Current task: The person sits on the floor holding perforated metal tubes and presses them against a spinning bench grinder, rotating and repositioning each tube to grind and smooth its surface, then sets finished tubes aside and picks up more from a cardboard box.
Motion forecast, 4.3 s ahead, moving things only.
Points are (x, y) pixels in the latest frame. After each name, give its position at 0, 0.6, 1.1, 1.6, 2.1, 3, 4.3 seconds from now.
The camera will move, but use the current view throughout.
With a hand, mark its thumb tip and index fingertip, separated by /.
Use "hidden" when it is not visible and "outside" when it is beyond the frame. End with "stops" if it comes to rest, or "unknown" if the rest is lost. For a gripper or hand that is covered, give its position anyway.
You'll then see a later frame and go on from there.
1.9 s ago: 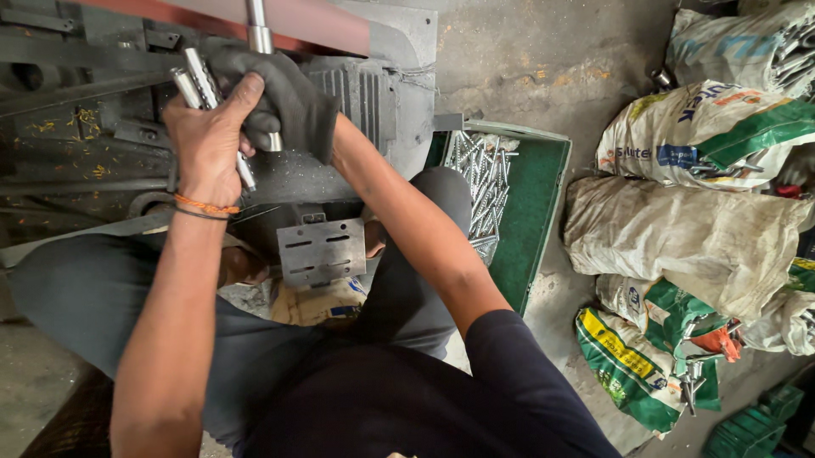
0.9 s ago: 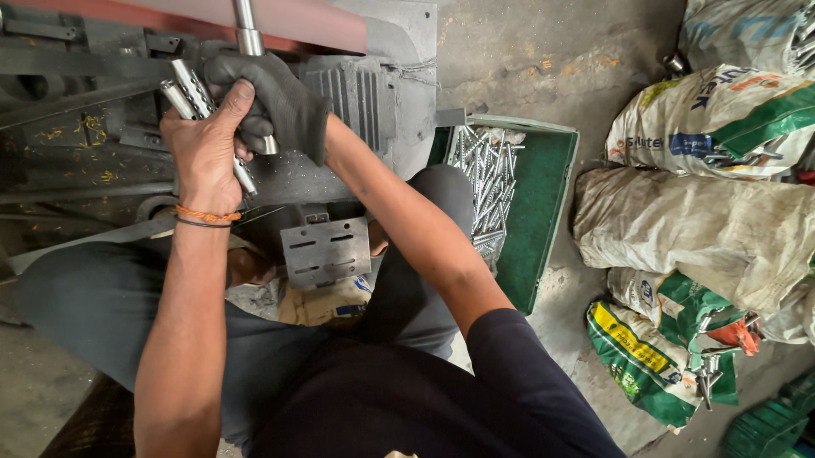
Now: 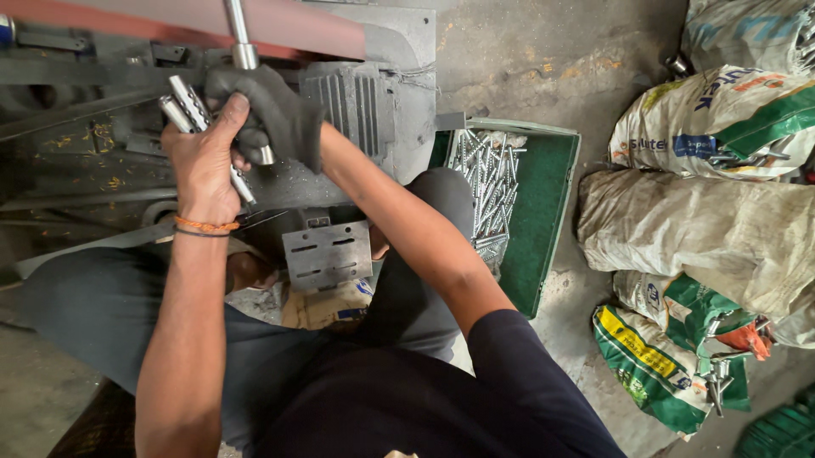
steel rod tool with thick handle: (246, 56) (268, 111) (318, 225) (390, 310) (368, 309) (285, 153) (235, 70)
bunch of perforated metal tubes: (206, 136) (234, 188) (211, 224) (126, 284) (211, 250) (260, 214) (206, 148)
perforated metal tube: (236, 20) (254, 70) (275, 192) (149, 234) (253, 227) (268, 95) (224, 35)
left hand: (242, 99)/(217, 103) (265, 157)/(246, 159) (226, 187)/(214, 182) (78, 212)/(85, 244) (217, 192)/(226, 202) (268, 177)/(276, 186) (231, 93)/(218, 126)
right hand: (219, 93)/(224, 112) (247, 157)/(240, 163) (303, 261)/(308, 240) (412, 343)/(395, 339) (378, 338)/(376, 334) (257, 171)/(271, 173) (208, 100)/(216, 116)

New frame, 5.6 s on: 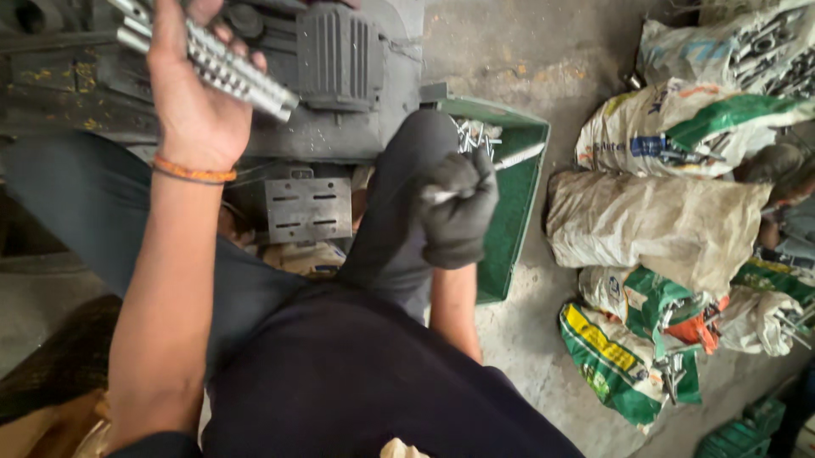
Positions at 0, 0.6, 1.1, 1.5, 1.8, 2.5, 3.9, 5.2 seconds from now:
steel rod tool with thick handle: (469, 179) (375, 213) (365, 207) (320, 91) (283, 65) (285, 72) (271, 44) outside
bunch of perforated metal tubes: (206, 60) (241, 57) (218, 51) (246, 71) (260, 111) (259, 108) (245, 89) (234, 29)
perforated metal tube: hidden hidden (264, 69) (299, 2) outside outside outside outside
left hand: outside/(209, 10) outside/(195, 14) outside/(229, 19) (279, 40)/(273, 63) (267, 63)/(276, 74) (281, 80)/(286, 80) (264, 56)/(269, 57) outside
right hand: (485, 150)/(479, 180) (383, 240)/(369, 238) (354, 226)/(360, 224) (297, 110)/(300, 113) (254, 69)/(260, 80) (256, 87)/(262, 92) (244, 61)/(246, 66) (246, 16)/(248, 24)

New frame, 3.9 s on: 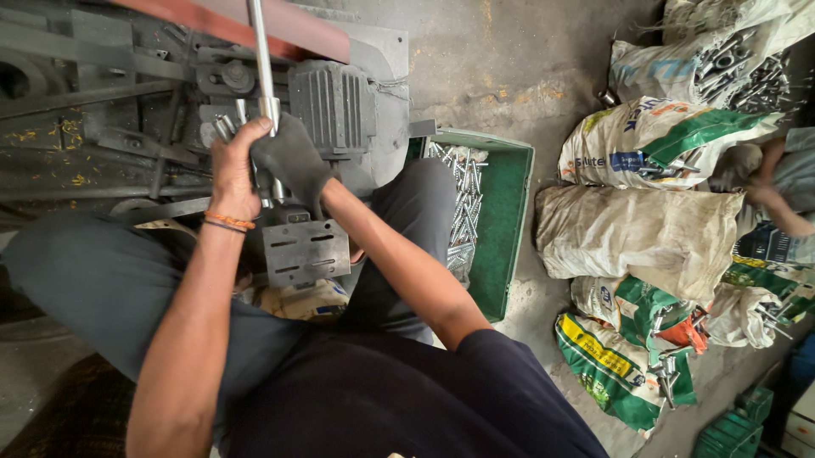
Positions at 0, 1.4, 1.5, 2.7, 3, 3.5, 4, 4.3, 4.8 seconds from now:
steel rod tool with thick handle: (270, 112) (261, 57) (262, 50) (257, 37) (260, 38) (259, 38) (261, 38) (260, 37) (259, 81)
bunch of perforated metal tubes: (246, 155) (234, 103) (233, 100) (223, 110) (226, 108) (228, 107) (229, 106) (227, 111) (237, 157)
perforated metal tube: (261, 46) (255, 24) (257, 20) (253, 14) (257, 14) (256, 16) (258, 16) (257, 13) (250, 32)
left hand: (264, 124)/(267, 122) (258, 65)/(258, 69) (259, 59)/(256, 66) (257, 71)/(229, 81) (261, 71)/(233, 80) (263, 70)/(241, 78) (264, 69)/(245, 77) (257, 72)/(234, 79) (256, 117)/(233, 113)
right hand: (244, 131)/(246, 135) (245, 89)/(247, 94) (246, 89)/(252, 98) (228, 60)/(209, 68) (232, 67)/(213, 74) (233, 63)/(214, 65) (233, 70)/(216, 73) (227, 69)/(211, 64) (233, 128)/(224, 116)

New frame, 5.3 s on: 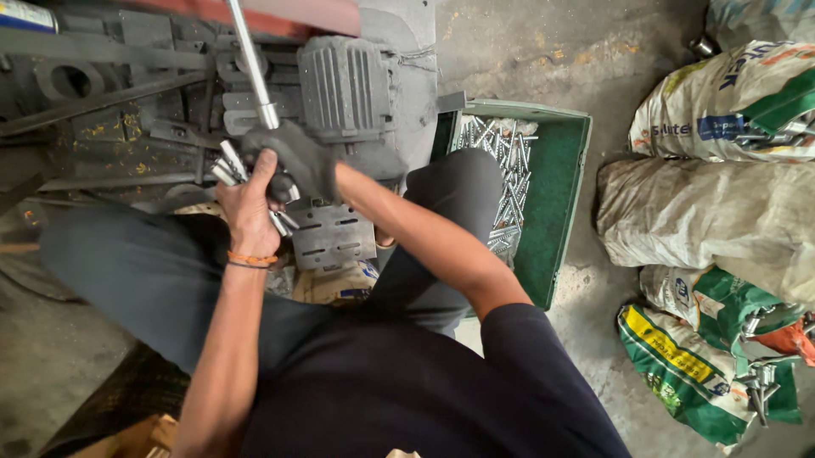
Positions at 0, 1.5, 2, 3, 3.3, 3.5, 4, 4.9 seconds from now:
steel rod tool with thick handle: (269, 116) (374, 242) (303, 130) (272, 117) (270, 111) (266, 100) (262, 76) (242, 19)
bunch of perforated metal tubes: (252, 190) (212, 139) (277, 166) (244, 155) (237, 149) (231, 139) (225, 117) (205, 73)
perforated metal tube: (250, 52) (277, 123) (267, 47) (255, 41) (254, 38) (252, 32) (251, 23) outside
left hand: (269, 153)/(253, 152) (256, 88)/(240, 91) (291, 124)/(301, 127) (272, 126)/(269, 125) (265, 117)/(262, 122) (260, 108)/(255, 111) (253, 81)/(249, 90) (225, 19)/(225, 44)
right hand: (256, 168)/(254, 162) (375, 267)/(376, 268) (275, 141)/(280, 146) (260, 187)/(250, 165) (246, 150)/(245, 158) (246, 145)/(250, 155) (243, 115)/(253, 130) (219, 50)/(237, 72)

